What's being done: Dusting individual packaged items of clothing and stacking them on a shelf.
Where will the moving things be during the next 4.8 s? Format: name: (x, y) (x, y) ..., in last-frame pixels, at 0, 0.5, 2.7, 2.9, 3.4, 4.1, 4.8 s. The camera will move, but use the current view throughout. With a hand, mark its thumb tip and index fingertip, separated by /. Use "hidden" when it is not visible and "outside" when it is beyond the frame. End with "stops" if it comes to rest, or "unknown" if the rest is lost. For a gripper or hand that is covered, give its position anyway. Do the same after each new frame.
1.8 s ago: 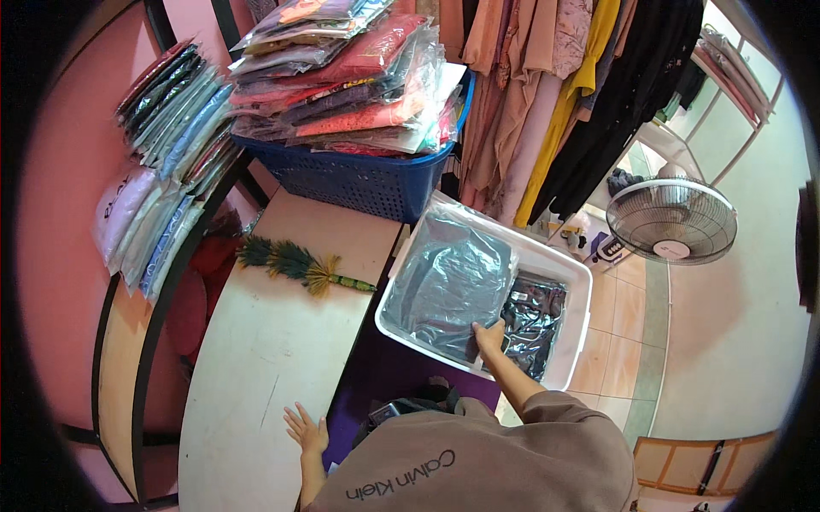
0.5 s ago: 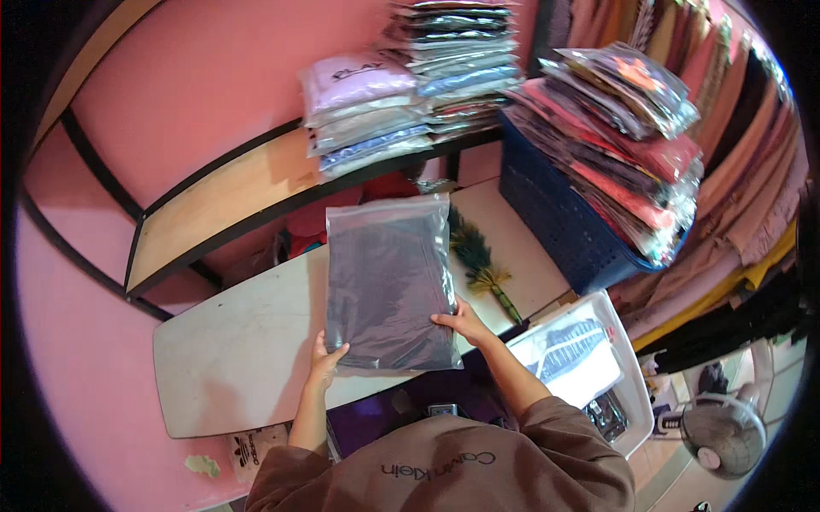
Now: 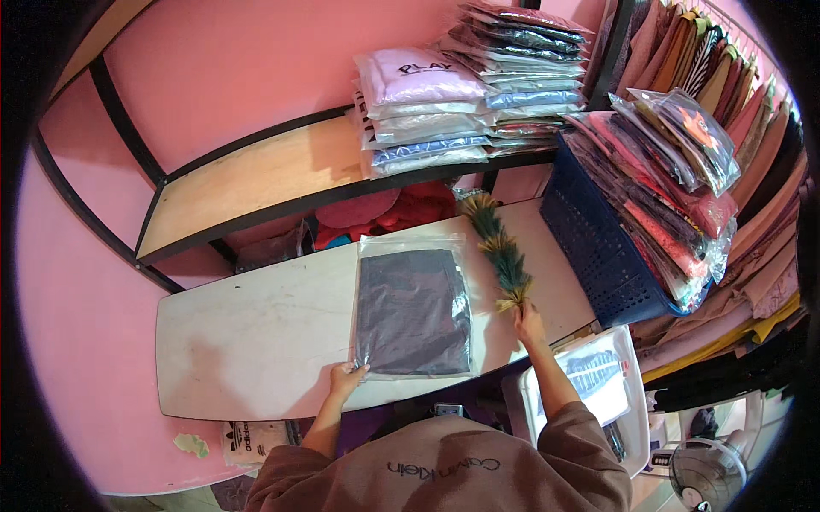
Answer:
green and yellow feather duster: (505, 261) (443, 270) (421, 310) (440, 260) (448, 272) (431, 322) (503, 239)
left hand: (367, 366)/(362, 371) (370, 368)/(366, 371) (369, 358)/(362, 358) (369, 362)/(364, 366) (368, 376)/(365, 378) (371, 388)/(367, 389) (362, 252)/(356, 259)
right hand: (513, 312)/(521, 303) (474, 312)/(487, 312) (475, 326)/(482, 320) (469, 305)/(479, 307) (479, 324)/(489, 323) (491, 353)/(498, 347) (449, 268)/(461, 261)

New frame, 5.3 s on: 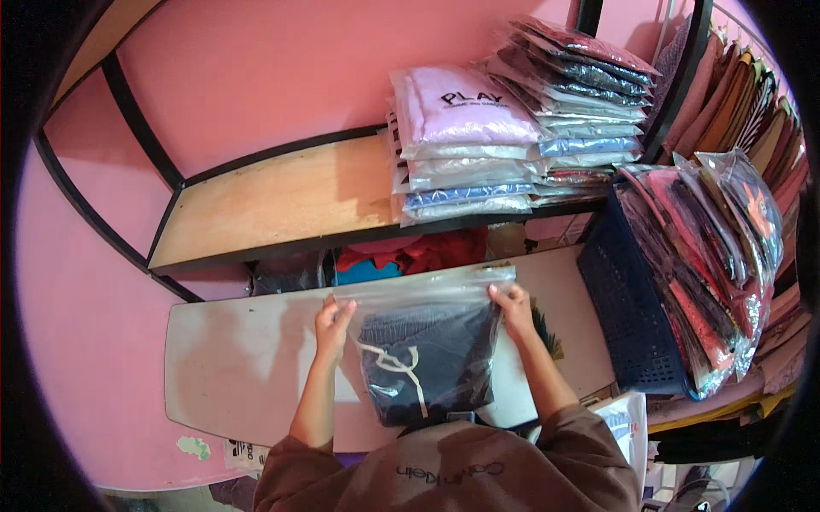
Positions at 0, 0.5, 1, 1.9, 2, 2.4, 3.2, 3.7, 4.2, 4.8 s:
bagged dark gray drawstring shorts: (423, 352) (426, 359) (426, 350) (432, 349) (429, 348) (424, 350) (431, 90) (462, 98) (465, 104) (457, 110)
green and yellow feather duster: (545, 335) (545, 335) (545, 335) (527, 321) stops
left hand: (350, 305)/(352, 301) (298, 340)/(309, 344) (361, 316)/(351, 309) (390, 387)/(380, 383) (394, 387)/(382, 380) (397, 382)/(382, 360) (371, 127)/(345, 88) (399, 102)/(397, 104) (400, 92)/(405, 101) (404, 85)/(403, 87)
right hand: (490, 289)/(489, 292) (540, 327)/(529, 329) (478, 310)/(481, 295) (531, 363)/(543, 359) (523, 370)/(540, 355) (468, 387)/(473, 374) (521, 121)/(527, 102) (522, 137)/(523, 113) (522, 136)/(522, 129) (472, 90)/(495, 84)

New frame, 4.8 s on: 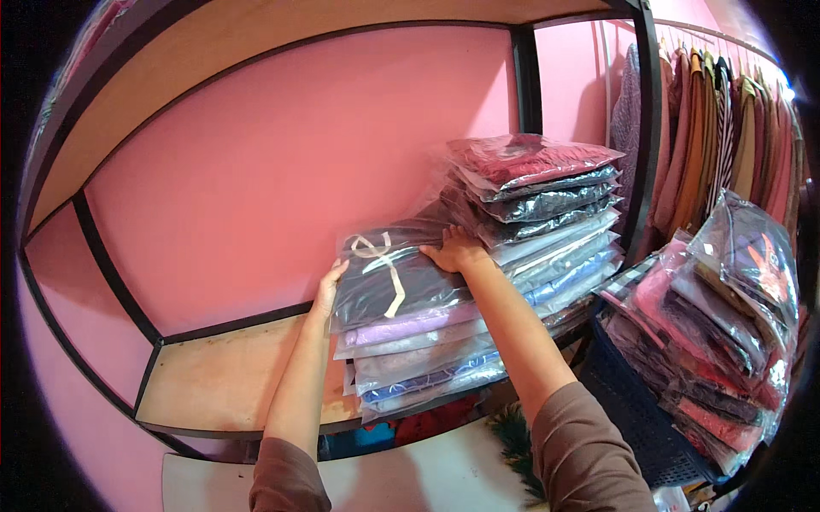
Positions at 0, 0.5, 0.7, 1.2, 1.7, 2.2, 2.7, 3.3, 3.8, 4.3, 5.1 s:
green and yellow feather duster: (518, 451) (518, 451) (518, 451) (518, 451) (518, 451) (518, 451) (518, 451) (518, 451) (518, 451) (537, 447) outside
left hand: (335, 260)/(340, 256) (341, 266)/(336, 259) (352, 265)/(344, 257) (327, 276)/(333, 266) (324, 342)/(323, 318) outside outside outside outside outside outside
right hand: (412, 247)/(438, 227) (397, 237)/(423, 220) (413, 235)/(443, 213) (399, 262)/(412, 247) (540, 427)/(545, 412) outside outside outside outside (552, 494)/(570, 479) outside

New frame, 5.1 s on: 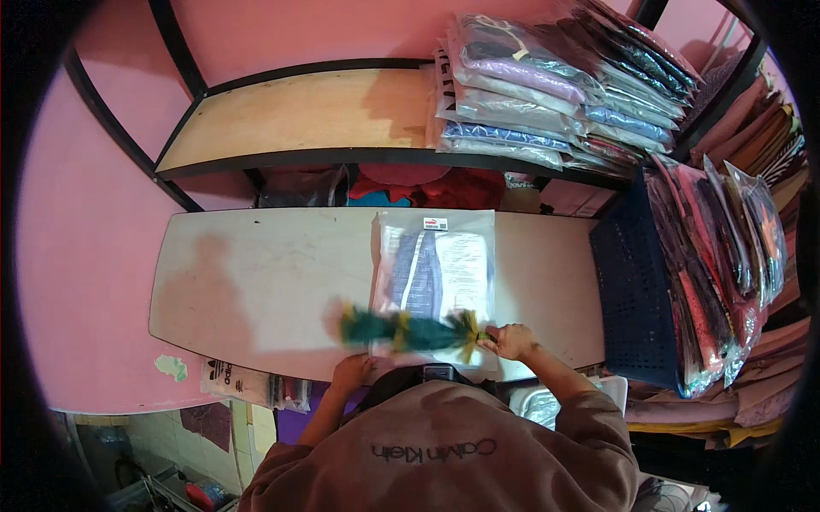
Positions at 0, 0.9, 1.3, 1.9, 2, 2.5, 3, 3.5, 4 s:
green and yellow feather duster: (416, 333) (533, 286) (539, 287) (542, 286) (524, 273) (494, 242) (475, 264) (448, 313) (416, 295)
left hand: (373, 361)/(369, 364) (378, 325)/(373, 316) (395, 285)/(395, 274) (402, 317)/(390, 294) (365, 319)/(349, 303) (369, 348)/(363, 352) (364, 357)/(362, 362) stops
right hand: (482, 335)/(493, 331) (535, 335)/(530, 348) (540, 335)/(531, 350) (543, 338)/(533, 352) (531, 338)/(528, 348) (506, 282)/(516, 288) (501, 322)/(510, 324) (496, 358)/(508, 359) (469, 326)/(483, 325)

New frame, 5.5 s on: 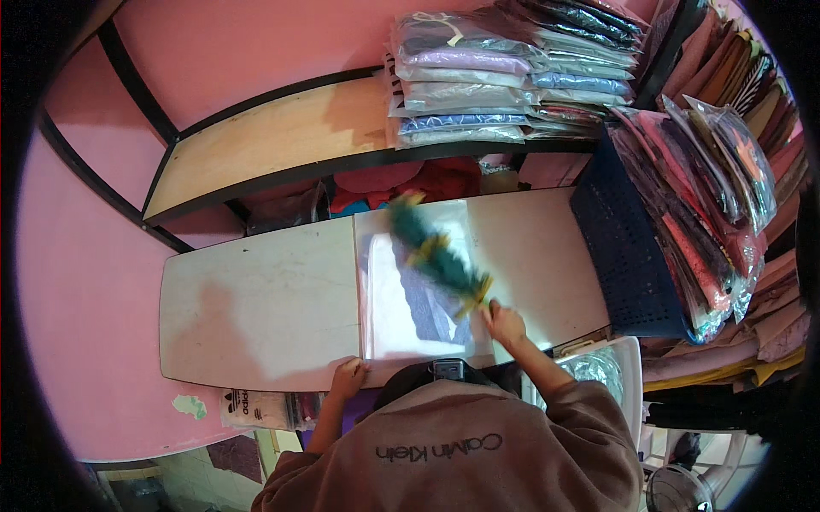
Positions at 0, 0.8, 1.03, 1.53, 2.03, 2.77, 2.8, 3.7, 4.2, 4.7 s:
green and yellow feather duster: (441, 260) (533, 267) stops
bagged white and blue garment: (418, 282) (420, 280) (420, 278) (386, 230) (432, 1) (460, 29) (461, 28) (457, 35) (466, 25) (469, 26)
left hand: (366, 365)/(363, 369) (379, 322)/(369, 320) (392, 315)/(373, 299) (373, 307)/(352, 285) (390, 27)/(365, 6) (395, 32)/(375, 26) (396, 31)/(377, 25) (406, 31)/(391, 21) (389, 47)/(375, 41) (379, 313)/(375, 293)
right hand: (480, 311)/(493, 312) (521, 317)/(536, 303) (461, 310)/(475, 301) (457, 281)/(463, 246) (501, 21)/outside (511, 48)/(516, 29) (507, 51)/(510, 30) (472, 9)/(481, 15) (502, 67)/(526, 45) (530, 352)/(540, 335)

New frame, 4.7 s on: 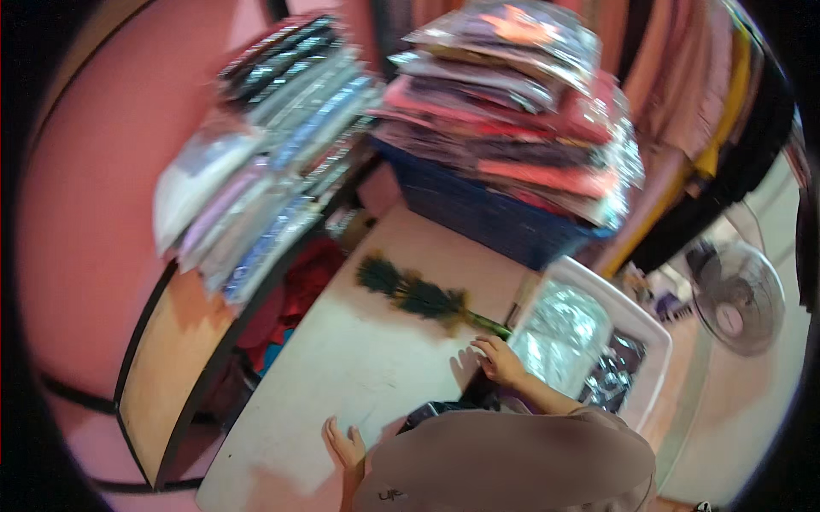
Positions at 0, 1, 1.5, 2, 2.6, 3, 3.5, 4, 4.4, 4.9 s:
green and yellow feather duster: (425, 297) (425, 297) (425, 297) (425, 297) (425, 297) (424, 284) (348, 337) (374, 379) (403, 273) (420, 276)
bagged pale green patterned garment: (561, 335) (553, 344) (586, 330) (344, 392) (346, 380) (353, 381) (353, 386) (353, 380) (351, 374) (345, 381)
left hand: (349, 427)/(332, 416) (370, 445)/(347, 428) (384, 406)/(361, 390) (341, 402)/(314, 381) (367, 419)/(351, 418) (380, 435)/(373, 437) (389, 449)/(393, 457) (391, 452)/(394, 458) (383, 449)/(387, 456) (321, 386)/(316, 386)
right hand: (480, 358)/(473, 341) (573, 332)/(571, 333) (611, 351)/(609, 338) (412, 345)/(409, 340) (429, 367)/(429, 357) (460, 308)/(465, 295) (396, 331)/(401, 325) (417, 352)/(418, 343) (433, 293)/(444, 291) (371, 331)/(373, 321)

